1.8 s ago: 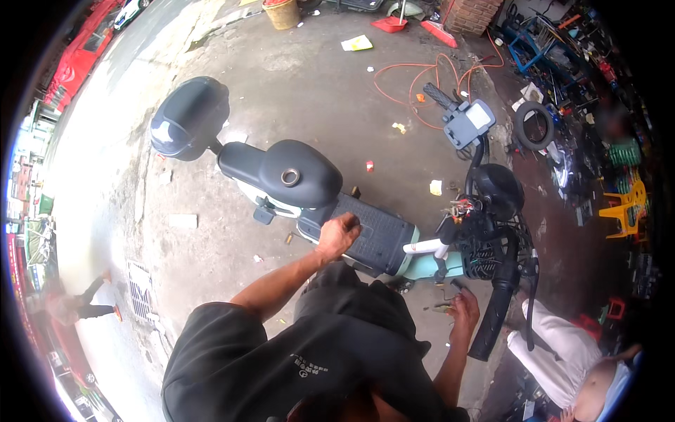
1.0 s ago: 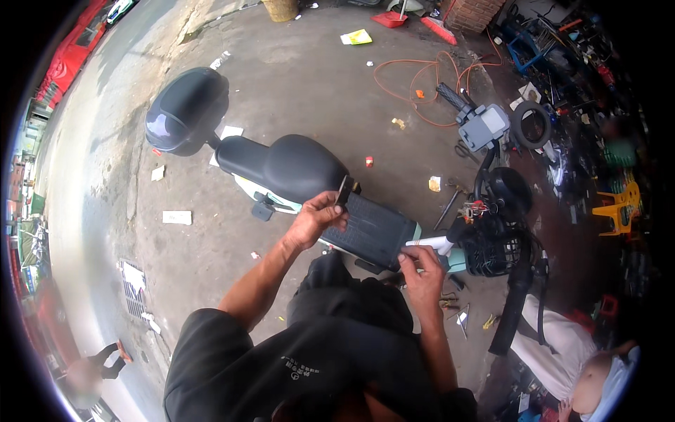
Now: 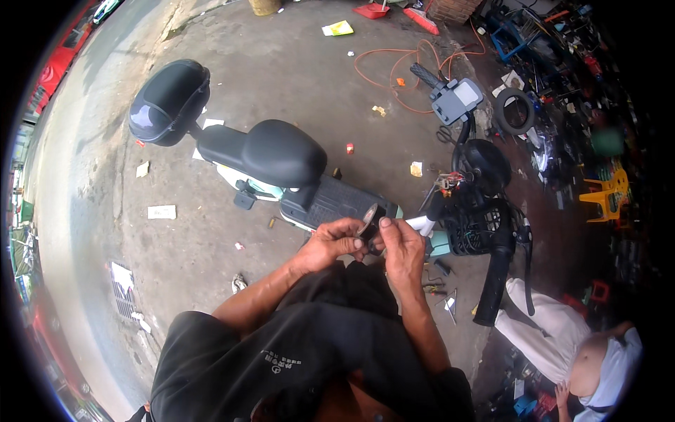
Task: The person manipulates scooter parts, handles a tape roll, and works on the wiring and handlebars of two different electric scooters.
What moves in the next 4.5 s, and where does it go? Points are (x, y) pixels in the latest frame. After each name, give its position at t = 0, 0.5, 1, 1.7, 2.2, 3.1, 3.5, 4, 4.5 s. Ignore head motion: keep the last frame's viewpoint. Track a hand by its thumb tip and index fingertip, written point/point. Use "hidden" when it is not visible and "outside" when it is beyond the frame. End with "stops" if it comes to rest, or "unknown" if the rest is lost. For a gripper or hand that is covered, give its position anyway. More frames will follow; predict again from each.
black electrical tape roll: (371, 222) (378, 227) (381, 228) (387, 230) (387, 226) (392, 221) stops
left hand: (360, 241)/(367, 232) (366, 250)/(374, 238) (349, 237)/(346, 199) (370, 237)/(386, 220) (373, 234)/(385, 218) (374, 223)/(381, 212) stops
right hand: (381, 222)/(380, 227) (370, 250)/(377, 236) (375, 247)/(375, 235) (384, 250)/(384, 234) (385, 246)/(383, 232) (389, 239)/(388, 225) stops

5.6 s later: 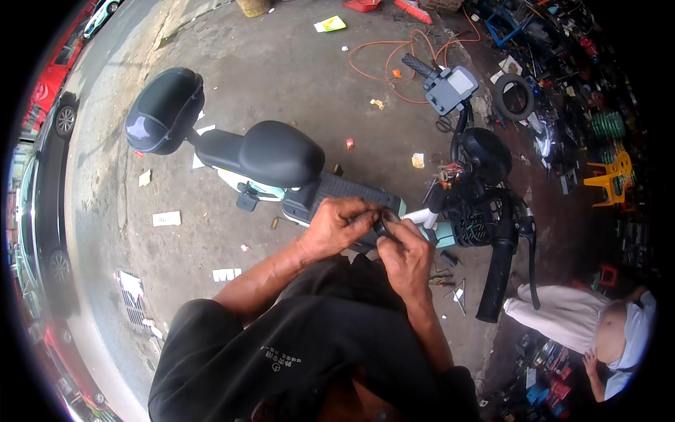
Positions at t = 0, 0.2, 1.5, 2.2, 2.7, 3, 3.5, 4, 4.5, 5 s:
black electrical tape roll: (386, 222) (387, 221) (390, 218) (377, 220) (368, 229) (371, 235) (376, 245) (382, 238) (361, 227) (341, 228)
left hand: (372, 219)/(378, 208) (374, 220)/(380, 208) (371, 221)/(374, 211) (361, 214)/(358, 209) (374, 255)/(375, 210) (373, 257)/(377, 225) (356, 266)/(370, 228) (378, 277)/(376, 208) (360, 249)/(360, 192) (336, 251)/(349, 213)
right hand: (386, 239)/(386, 222) (386, 237)/(386, 223) (384, 234)/(387, 218) (376, 236)/(374, 224) (384, 240)/(388, 222) (386, 237)/(391, 231) (428, 234)/(415, 229) (418, 217)/(410, 212) (398, 213)/(390, 208) (384, 235)/(378, 213)

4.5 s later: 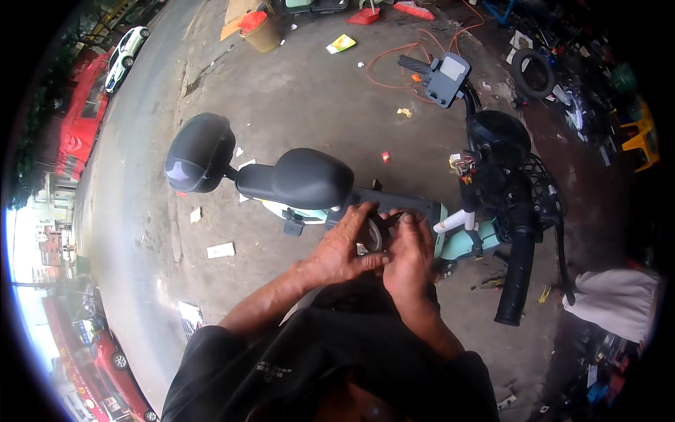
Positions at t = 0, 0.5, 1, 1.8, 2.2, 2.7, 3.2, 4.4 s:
black electrical tape roll: (372, 236) (349, 240) (337, 235) (302, 181) stops
short strip of black tape: hidden hidden (360, 235) (382, 219) (404, 213) (417, 224) (466, 211) (489, 224)
left hand: (380, 259)/(372, 203) (349, 262)/(361, 225) (331, 252)/(350, 220) (309, 185)/(300, 166) (359, 210)/(355, 171) (422, 230)/(426, 224) (462, 213)/(461, 213) (482, 225)/(489, 221)
right hand: (409, 218)/(402, 214) (403, 241)/(394, 220) (360, 243)/(360, 233) (388, 213)/(371, 209) (417, 208)/(394, 191) (441, 230)/(418, 214) (489, 237)/(492, 232) (492, 234)/(492, 229)

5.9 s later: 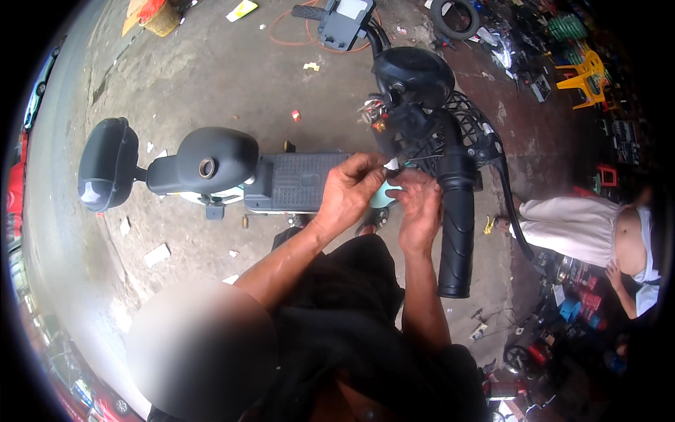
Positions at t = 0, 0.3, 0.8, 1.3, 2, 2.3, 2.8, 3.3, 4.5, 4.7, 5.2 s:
short strip of black tape: (391, 173) (396, 167) (415, 165) (413, 158) (412, 158) (412, 158) (409, 157) (407, 173) (421, 169) (418, 171) (411, 170)
thin handlebar wire: (418, 160) (415, 165) (428, 162) (422, 146) (423, 149) (426, 149) (423, 150) (420, 159) (436, 165) (432, 163) (424, 158)
left hand: (383, 172)/(387, 161) (390, 162)/(398, 156) (409, 169)/(413, 163) (408, 171)/(409, 159) (412, 172)/(409, 161) (415, 170)/(411, 162) (408, 166)/(401, 164) (405, 177)/(400, 168) (410, 168)/(415, 160) (408, 169)/(414, 163) (403, 180)/(405, 169)
right hand: (439, 182)/(408, 169) (430, 180)/(418, 172) (425, 171)/(427, 161) (420, 159)/(420, 149) (418, 158)/(413, 147) (419, 157)/(411, 152) (417, 157)/(414, 150) (419, 185)/(411, 167) (427, 178)/(422, 174) (425, 176)/(418, 174) (417, 171)/(413, 167)

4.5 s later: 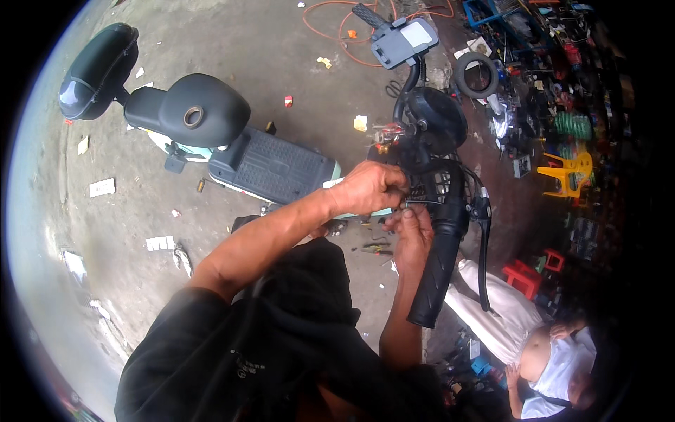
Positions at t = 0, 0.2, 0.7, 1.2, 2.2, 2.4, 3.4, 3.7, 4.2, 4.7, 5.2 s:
short strip of black tape: (404, 200) (401, 201) (397, 198) (395, 199) (387, 199) (390, 199) hidden hidden (399, 199) hidden hidden
thin handlebar wire: (419, 202) (416, 199) (414, 192) (413, 193) (407, 193) (408, 193) (410, 195) (410, 197) (414, 197) (416, 192) (408, 187)
left hand: (396, 196)/(402, 190) (393, 196)/(400, 193) (388, 205)/(393, 196) (387, 201)/(388, 198) (380, 199)/(381, 192) (386, 201)/(386, 194) (388, 197)/(388, 190) (388, 211)/(393, 201) (390, 197)/(395, 190) (398, 195)/(402, 192) (388, 189)/(397, 184)
right hand: (407, 210)/(402, 205) (405, 208)/(399, 203) (402, 201)/(399, 196) (401, 201)/(398, 195) (399, 204)/(393, 194) (403, 205)/(394, 195) (400, 213)/(394, 197) (397, 210)/(398, 197) (402, 207)/(399, 201) (407, 208)/(406, 201) (399, 195)/(400, 185)

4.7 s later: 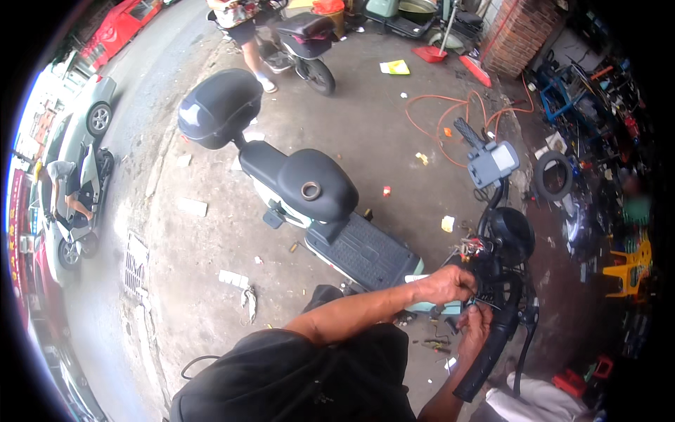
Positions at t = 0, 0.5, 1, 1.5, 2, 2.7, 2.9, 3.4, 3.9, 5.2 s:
left hand: (467, 296)/(471, 294) (460, 290)/(468, 287) (461, 289)/(463, 287) (464, 297)/(464, 291) (461, 309)/(470, 297) (464, 296)/(463, 289) (463, 296)/(464, 290) (463, 303)/(468, 295) (458, 289)/(466, 282) (415, 292)/(418, 286)
right hand: (472, 309)/(472, 302) (468, 296)/(470, 288) (468, 295)/(469, 290) (470, 295)/(470, 287) (474, 298)/(474, 286) (485, 299)/(470, 285) (484, 303)/(471, 287) (471, 303)/(471, 293) (469, 298)/(471, 295) (471, 294)/(474, 299)

